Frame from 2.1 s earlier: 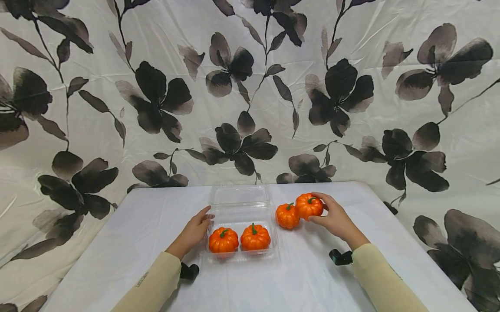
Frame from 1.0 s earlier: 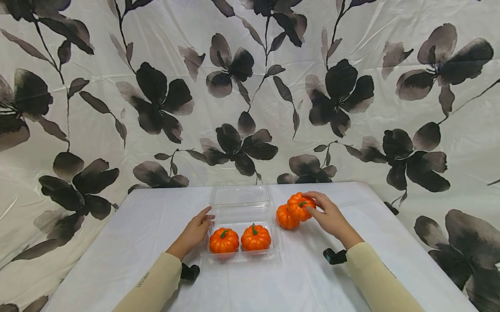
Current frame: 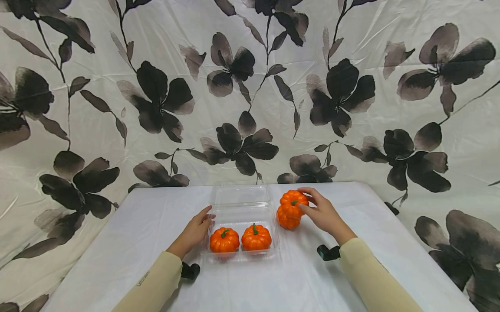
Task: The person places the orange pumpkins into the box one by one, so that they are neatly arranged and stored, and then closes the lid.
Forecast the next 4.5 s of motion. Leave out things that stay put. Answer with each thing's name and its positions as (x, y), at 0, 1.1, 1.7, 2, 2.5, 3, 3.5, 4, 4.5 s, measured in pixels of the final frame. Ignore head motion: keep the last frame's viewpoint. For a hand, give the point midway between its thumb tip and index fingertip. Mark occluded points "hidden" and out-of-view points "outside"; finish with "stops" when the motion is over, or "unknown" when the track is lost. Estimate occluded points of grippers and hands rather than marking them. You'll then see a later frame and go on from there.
small orange pumpkin: (294, 204) (285, 203) (270, 209) (256, 216) stops
right hand: (290, 196) (278, 196) (272, 199) (265, 204) (261, 207) (267, 205) (272, 206) (276, 205) (280, 203)

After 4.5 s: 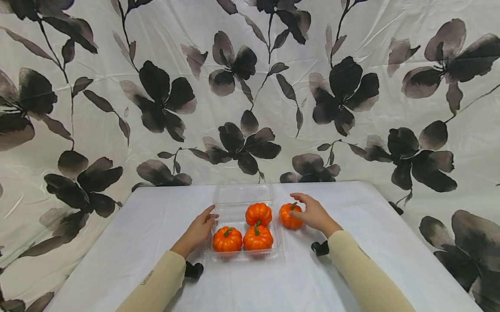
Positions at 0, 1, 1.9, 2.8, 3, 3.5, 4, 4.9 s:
small orange pumpkin: (291, 216) (291, 216) (292, 216) (296, 213) (296, 211) (295, 209) (292, 207) (288, 202)

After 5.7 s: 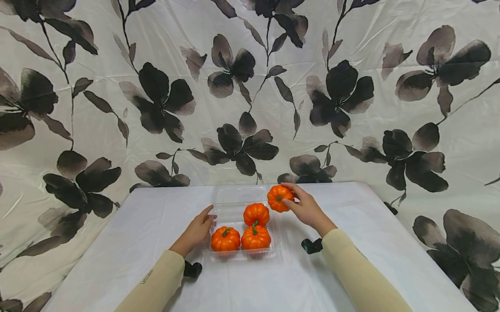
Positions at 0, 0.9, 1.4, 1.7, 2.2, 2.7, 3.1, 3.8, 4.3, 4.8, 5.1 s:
small orange pumpkin: (280, 198) (273, 196) (265, 196) (262, 196) (259, 197) (255, 197) (251, 197) (242, 199) (234, 203) (231, 207) (229, 211)
right hand: (273, 191) (266, 190) (258, 191) (254, 191) (251, 192) (245, 194) (242, 193) (233, 194) (225, 197) (222, 202) (219, 206)

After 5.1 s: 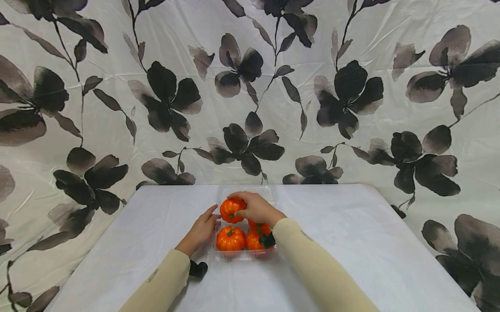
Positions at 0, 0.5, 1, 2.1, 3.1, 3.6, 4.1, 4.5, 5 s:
left hand: (211, 208) (211, 208) (211, 208) (212, 208) (212, 204) (210, 200) (211, 196) (212, 197) (213, 200)
right hand: (224, 205) (224, 209) (224, 211) (224, 214) (236, 206) (250, 198) (260, 192) (268, 192) (272, 195)

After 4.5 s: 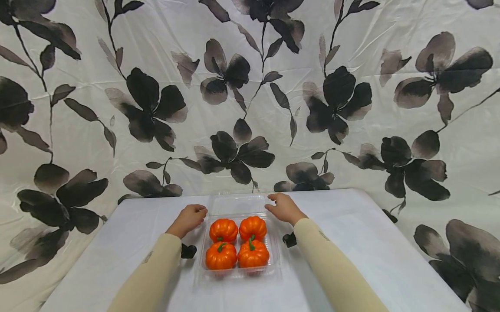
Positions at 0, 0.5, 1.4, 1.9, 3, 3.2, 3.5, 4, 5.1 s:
clear plastic clamshell box: (237, 242) (237, 242) (237, 242) (238, 242) (238, 241) (238, 241) (238, 241) (239, 229) (239, 229)
left hand: (200, 209) (202, 212) (201, 209) (199, 202) (195, 186) (195, 185) (195, 186) (195, 189) (195, 197)
right hand: (259, 201) (263, 204) (263, 202) (262, 199) (264, 182) (264, 180) (265, 180) (266, 180) (269, 192)

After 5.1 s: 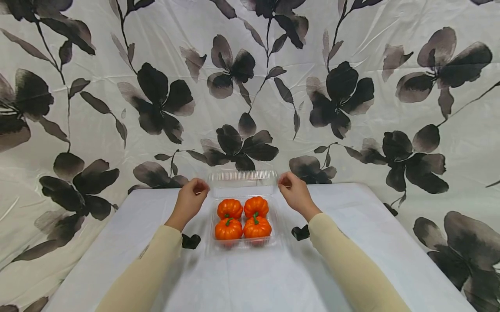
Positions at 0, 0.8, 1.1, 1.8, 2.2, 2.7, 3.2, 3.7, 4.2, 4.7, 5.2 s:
left hand: (202, 187) (197, 196) (196, 200) (199, 209) (199, 213) (200, 219) (201, 221) (202, 225) stops
right hand: (272, 183) (273, 193) (274, 198) (276, 206) (274, 210) (274, 213) (275, 216) (275, 219) stops

